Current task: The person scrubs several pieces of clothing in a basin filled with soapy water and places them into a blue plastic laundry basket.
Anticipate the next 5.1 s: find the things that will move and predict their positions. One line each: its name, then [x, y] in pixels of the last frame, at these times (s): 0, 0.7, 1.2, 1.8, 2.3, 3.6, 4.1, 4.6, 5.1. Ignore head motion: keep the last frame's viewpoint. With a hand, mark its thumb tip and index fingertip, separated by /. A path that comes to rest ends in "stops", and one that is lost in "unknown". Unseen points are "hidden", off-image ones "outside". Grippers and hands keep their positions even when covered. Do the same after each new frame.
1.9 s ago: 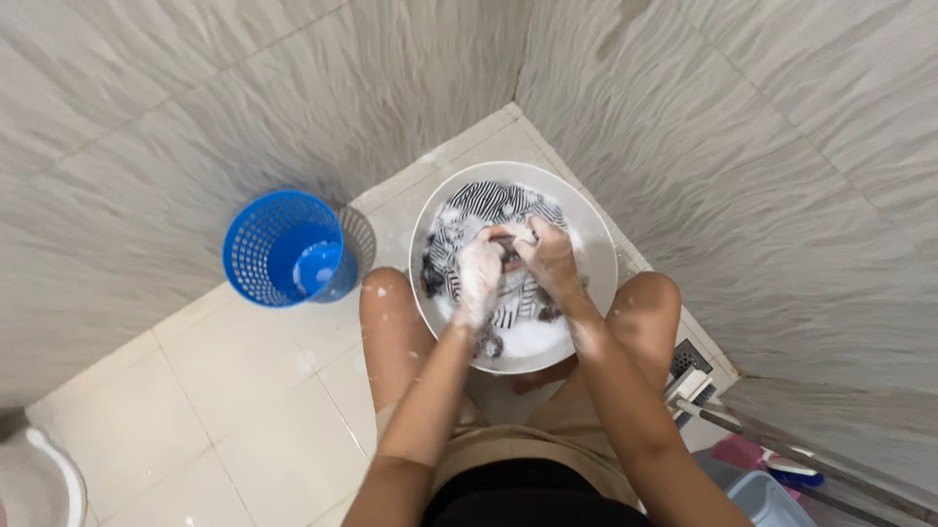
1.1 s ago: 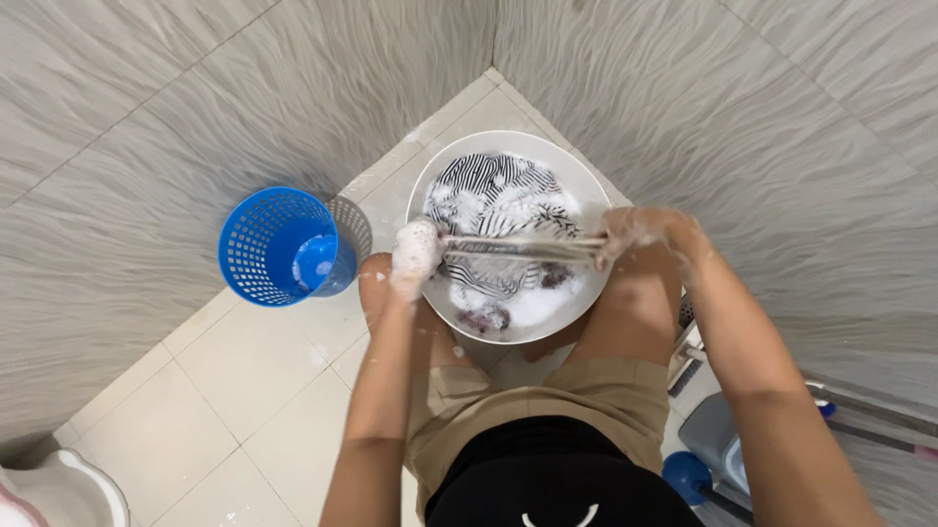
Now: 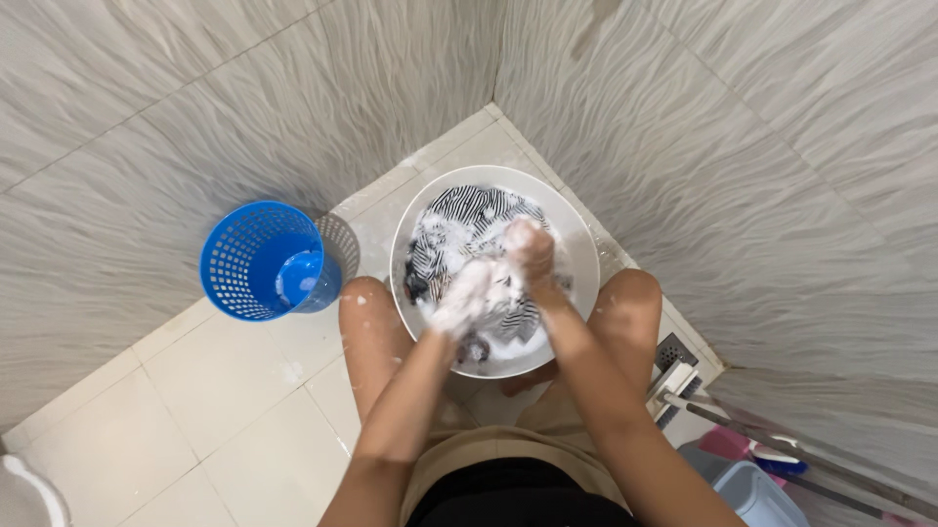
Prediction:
white garment with widely spaced black stripes: [503, 278] [501, 264] [476, 228] [492, 249] [477, 252] [486, 256] [500, 238] [493, 249] [485, 258]
left hand: [505, 256]/[515, 264] [518, 304]/[511, 283] [437, 168]/[465, 178] [475, 224]/[490, 222] [433, 235]/[446, 222] [461, 232]/[450, 227] [525, 295]/[504, 262] [513, 219]/[516, 223] [471, 216]/[486, 213]
right hand: [511, 239]/[509, 241] [477, 209]/[486, 224] [513, 239]/[512, 223] [487, 217]/[500, 201] [547, 202]/[555, 193] [521, 215]/[535, 222] [519, 184]/[509, 179] [498, 247]/[505, 212] [441, 249]/[459, 231]

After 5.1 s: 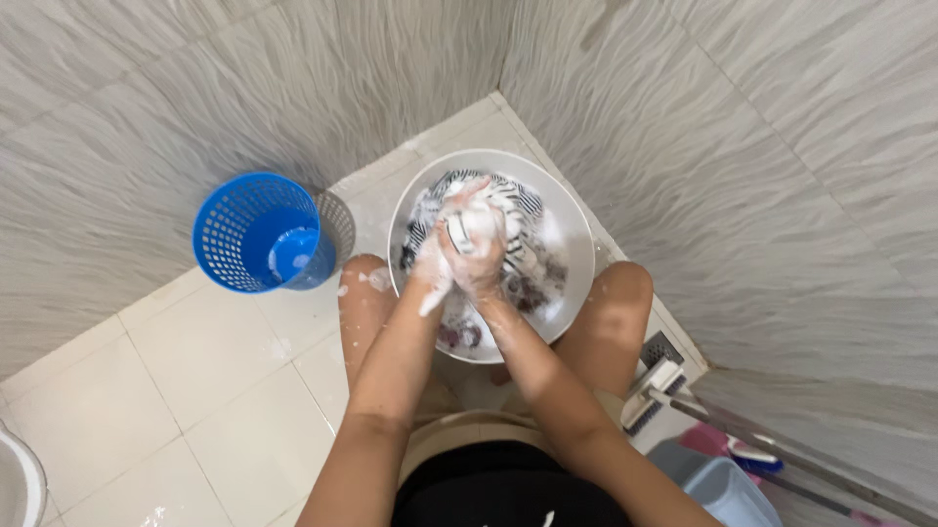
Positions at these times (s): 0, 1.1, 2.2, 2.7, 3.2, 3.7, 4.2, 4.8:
left hand: [475, 192]/[490, 190] [481, 185]/[488, 183] [457, 201]/[467, 200] [505, 218]/[515, 221] [485, 207]/[499, 209] [495, 210]/[504, 212] [503, 217]/[509, 214] [492, 253]/[483, 250]
right hand: [444, 222]/[462, 205] [507, 245]/[505, 214] [529, 223]/[530, 206] [509, 243]/[506, 220] [472, 226]/[483, 204] [507, 203]/[507, 205] [500, 195]/[501, 201] [528, 221]/[526, 202]

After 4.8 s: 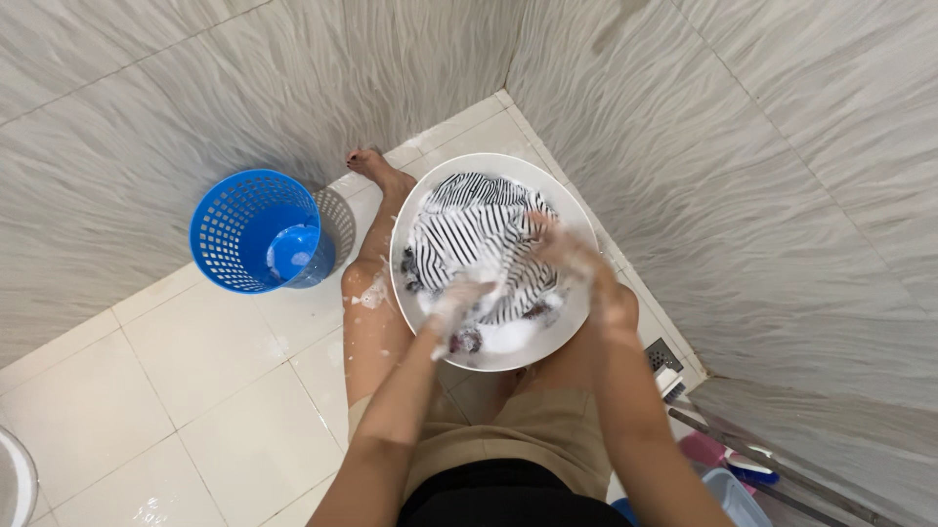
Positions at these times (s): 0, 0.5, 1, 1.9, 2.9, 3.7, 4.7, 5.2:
white garment with widely spaced black stripes: [491, 256] [475, 232] [502, 241] [461, 244] [478, 274] [476, 304] [487, 292] [476, 266]
left hand: [499, 270]/[489, 266] [422, 191]/[445, 187] [512, 251]/[513, 244] [402, 196]/[427, 198] [430, 255]/[417, 258] [462, 329]/[457, 316] [457, 318]/[453, 317] [455, 251]/[465, 237]
right hand: [535, 237]/[533, 217] [533, 249]/[550, 221] [497, 213]/[519, 180] [524, 253]/[544, 216] [529, 269]/[563, 247] [483, 343]/[471, 291] [486, 347]/[490, 310] [519, 253]/[525, 241]

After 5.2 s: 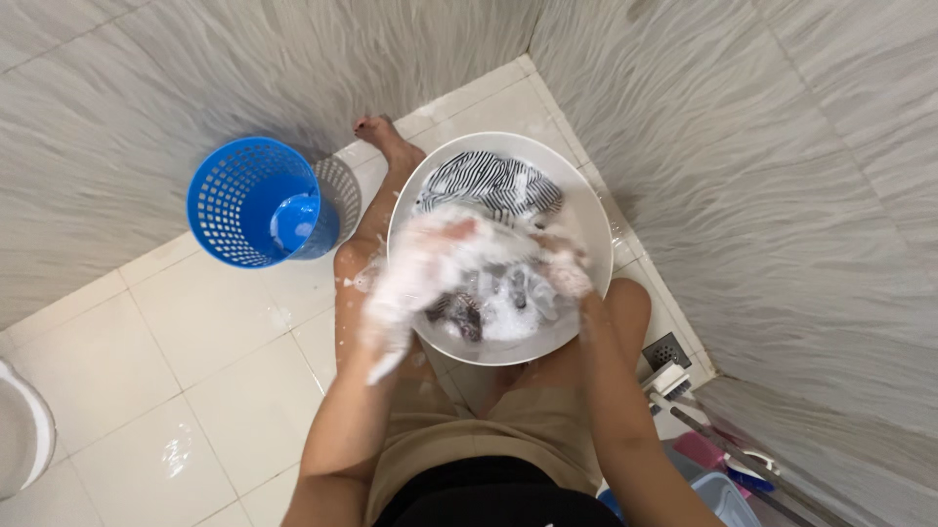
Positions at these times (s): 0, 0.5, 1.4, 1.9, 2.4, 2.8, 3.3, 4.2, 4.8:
white garment with widely spaced black stripes: [487, 252] [491, 245] [495, 264] [495, 251] [508, 258] [497, 267] [481, 252] [496, 254] [534, 229]
left hand: [464, 239]/[476, 225] [504, 219]/[518, 223] [507, 268]/[508, 254] [491, 203]/[503, 202] [509, 235]/[515, 230] [490, 241]/[497, 224] [504, 234]/[510, 223] [442, 223]/[450, 214] [475, 257]/[483, 241]
right hand: [534, 239]/[541, 224] [461, 243]/[501, 210] [537, 256]/[545, 206] [510, 251]/[538, 208] [542, 230]/[554, 194] [503, 273]/[502, 226] [466, 253]/[468, 219] [547, 251]/[568, 226] [594, 219]/[591, 200]

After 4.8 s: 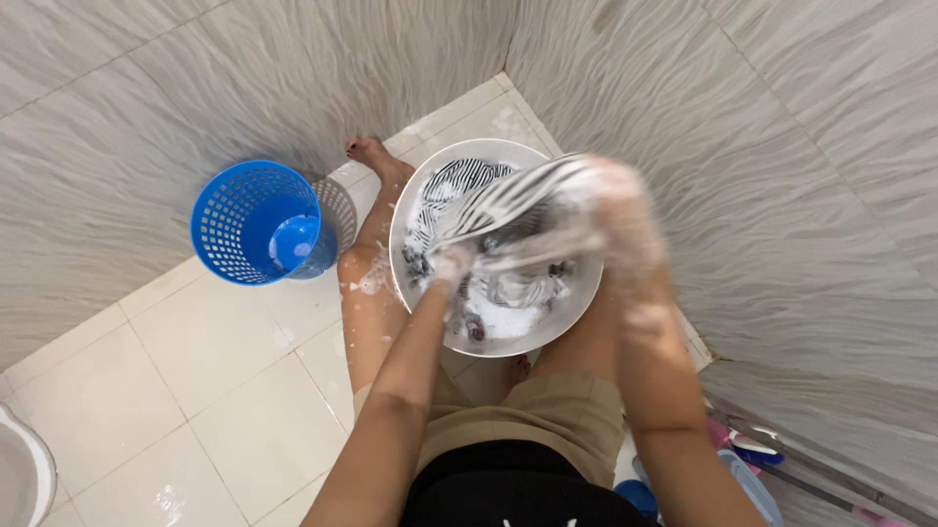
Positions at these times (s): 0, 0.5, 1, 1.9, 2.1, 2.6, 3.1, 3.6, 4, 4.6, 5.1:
white garment with widely spaced black stripes: [520, 217] [506, 232] [499, 264] [495, 266] [502, 260] [516, 243] [508, 241] [498, 210] [504, 204] [535, 242] [508, 246]
left hand: [467, 255]/[473, 240] [366, 213]/[363, 207] [485, 212]/[492, 215] [435, 269]/[431, 243] [435, 241]/[429, 233] [519, 223]/[521, 225] [515, 203]/[522, 199] [536, 247]/[506, 203] [451, 198]/[444, 176] [542, 269]/[534, 229] [458, 230]/[463, 213]
right hand: [573, 193]/[569, 175] [671, 190]/[666, 174] [467, 250]/[466, 234] [566, 284]/[554, 265] [573, 271]/[558, 245] [493, 208]/[514, 185] [498, 241]/[510, 180] [477, 207]/[485, 176] [574, 211]/[568, 186] [539, 237]/[520, 228] [576, 215]/[554, 203]

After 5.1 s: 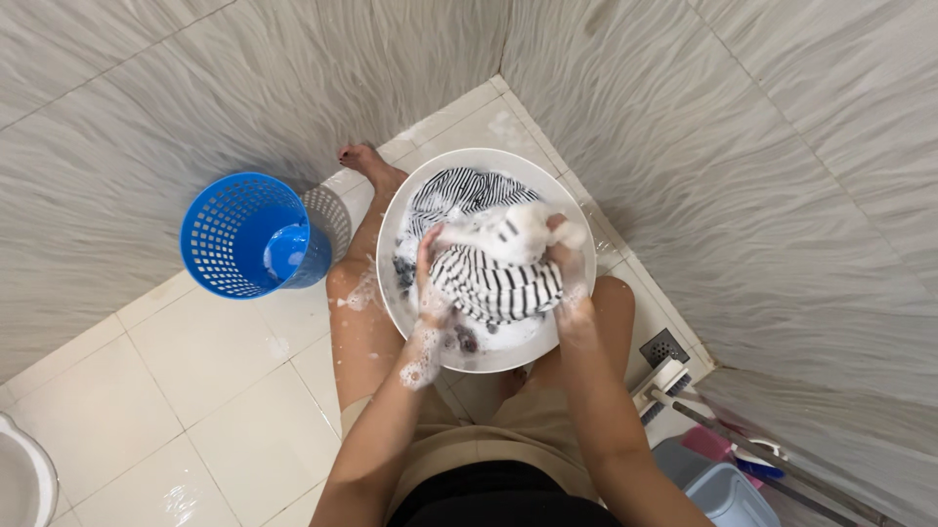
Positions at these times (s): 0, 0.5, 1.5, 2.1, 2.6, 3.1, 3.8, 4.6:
white garment with widely spaced black stripes: [498, 266] [517, 255] [509, 276] [477, 275] [515, 213] [528, 231] [489, 244] [472, 267]
left hand: [445, 252]/[452, 232] [498, 300]/[504, 283] [536, 292]/[539, 272] [465, 252]/[468, 235] [473, 214]/[473, 197] [504, 226]/[529, 225] [461, 227]/[443, 207] [528, 227]/[525, 234]
right hand: [568, 234]/[547, 221] [544, 220]/[523, 206] [534, 239]/[503, 237] [505, 239]/[491, 235] [552, 230]/[552, 205] [584, 196]/[556, 184] [542, 223]/[524, 214] [415, 308]/[416, 299]

